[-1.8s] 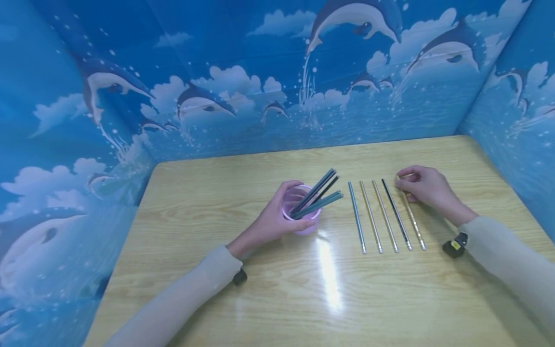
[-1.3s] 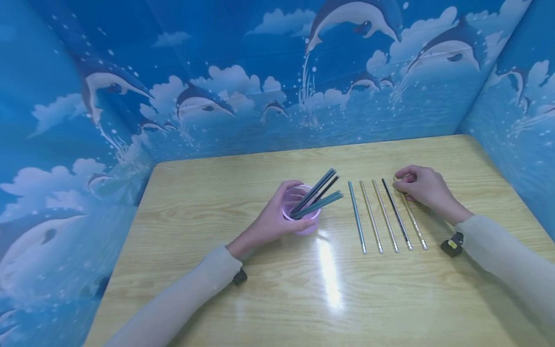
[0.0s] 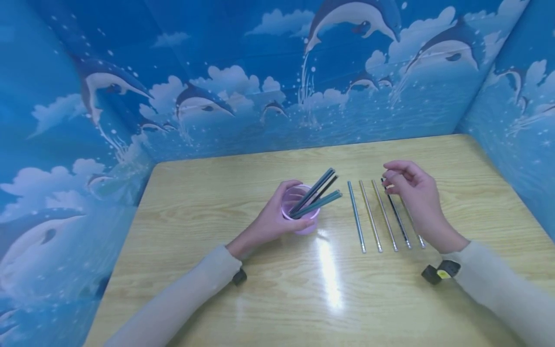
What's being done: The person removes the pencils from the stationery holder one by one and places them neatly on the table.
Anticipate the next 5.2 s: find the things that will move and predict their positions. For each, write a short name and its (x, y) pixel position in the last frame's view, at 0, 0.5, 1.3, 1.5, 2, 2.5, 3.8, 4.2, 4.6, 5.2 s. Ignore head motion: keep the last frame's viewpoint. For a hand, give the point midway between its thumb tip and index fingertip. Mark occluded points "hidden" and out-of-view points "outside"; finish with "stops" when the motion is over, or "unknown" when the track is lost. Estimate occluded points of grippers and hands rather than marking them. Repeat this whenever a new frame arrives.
teal pencil: (318, 205) (318, 205) (318, 204) (318, 204) (326, 200) (357, 183) (412, 195) (417, 197) (421, 201) (421, 205)
right hand: (385, 169) (358, 185) (339, 199) (339, 199) (353, 188) (389, 169) (421, 155) (419, 157) (416, 159) (410, 169)

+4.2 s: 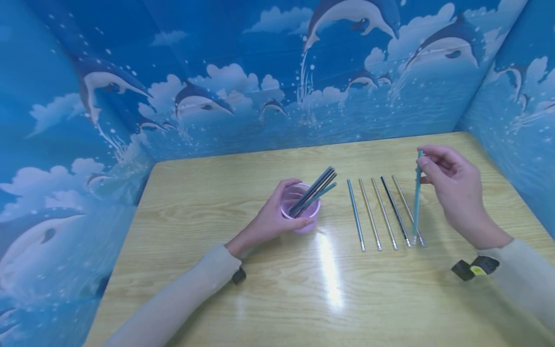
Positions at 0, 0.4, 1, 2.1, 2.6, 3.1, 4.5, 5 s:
teal pencil: (417, 196) (421, 199) (421, 204) (419, 209) (420, 209) (420, 209) hidden (415, 208)
right hand: (419, 155) (416, 157) (410, 167) (404, 175) (403, 176) (404, 173) (388, 169) (353, 183)

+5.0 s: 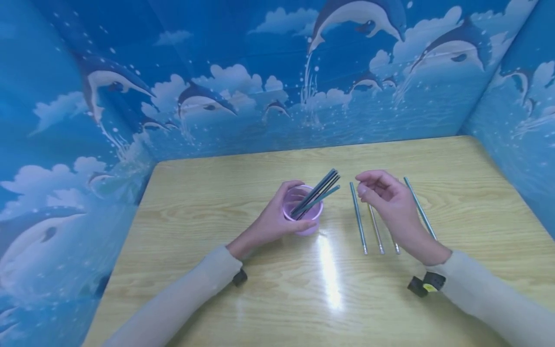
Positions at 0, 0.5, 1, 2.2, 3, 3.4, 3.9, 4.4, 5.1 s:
teal pencil: (318, 200) (317, 203) (319, 202) (376, 180) (417, 199) (434, 202) (438, 211) (430, 211) (431, 212)
right hand: (356, 185) (334, 192) (338, 193) (403, 159) (427, 154) (432, 158) (420, 172) (412, 177) (417, 177)

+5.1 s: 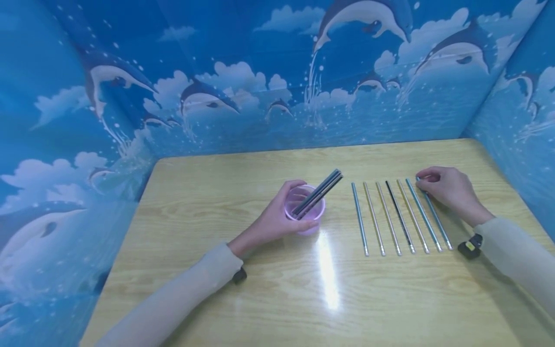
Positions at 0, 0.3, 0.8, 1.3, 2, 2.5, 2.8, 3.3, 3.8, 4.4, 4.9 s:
black pencil: (320, 198) (320, 198) (320, 198) (320, 198) (320, 198) (320, 197) (320, 197) (329, 194) (350, 185) (385, 179) (403, 193)
right hand: (420, 179) (422, 176) (425, 169) (401, 168) (353, 180) (337, 183) (338, 184) (350, 181) (374, 170) (415, 156) (426, 157)

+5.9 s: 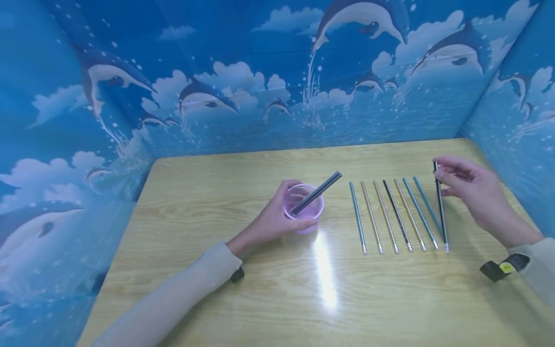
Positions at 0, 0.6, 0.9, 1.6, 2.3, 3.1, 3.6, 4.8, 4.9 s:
dark blue striped pencil: (317, 195) (317, 195) (317, 195) (317, 195) (317, 195) (317, 195) (317, 195) (338, 184) (344, 184)
right hand: (436, 167) (431, 176) (426, 178) (427, 178) (431, 169) (379, 169) (342, 181) (360, 170) (366, 167)

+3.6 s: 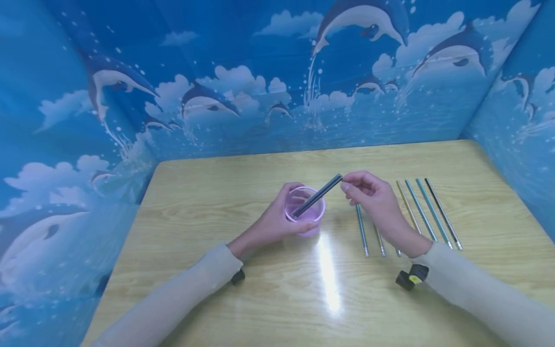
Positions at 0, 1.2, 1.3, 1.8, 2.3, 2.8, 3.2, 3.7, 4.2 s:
dark blue striped pencil: (319, 197) (338, 186) (344, 186) (376, 187) (410, 198) (441, 205) (457, 208) (457, 211) (454, 213)
right hand: (342, 182) (360, 172) (366, 169) (395, 154) (413, 160) (435, 166) (445, 171) (441, 176) (438, 180)

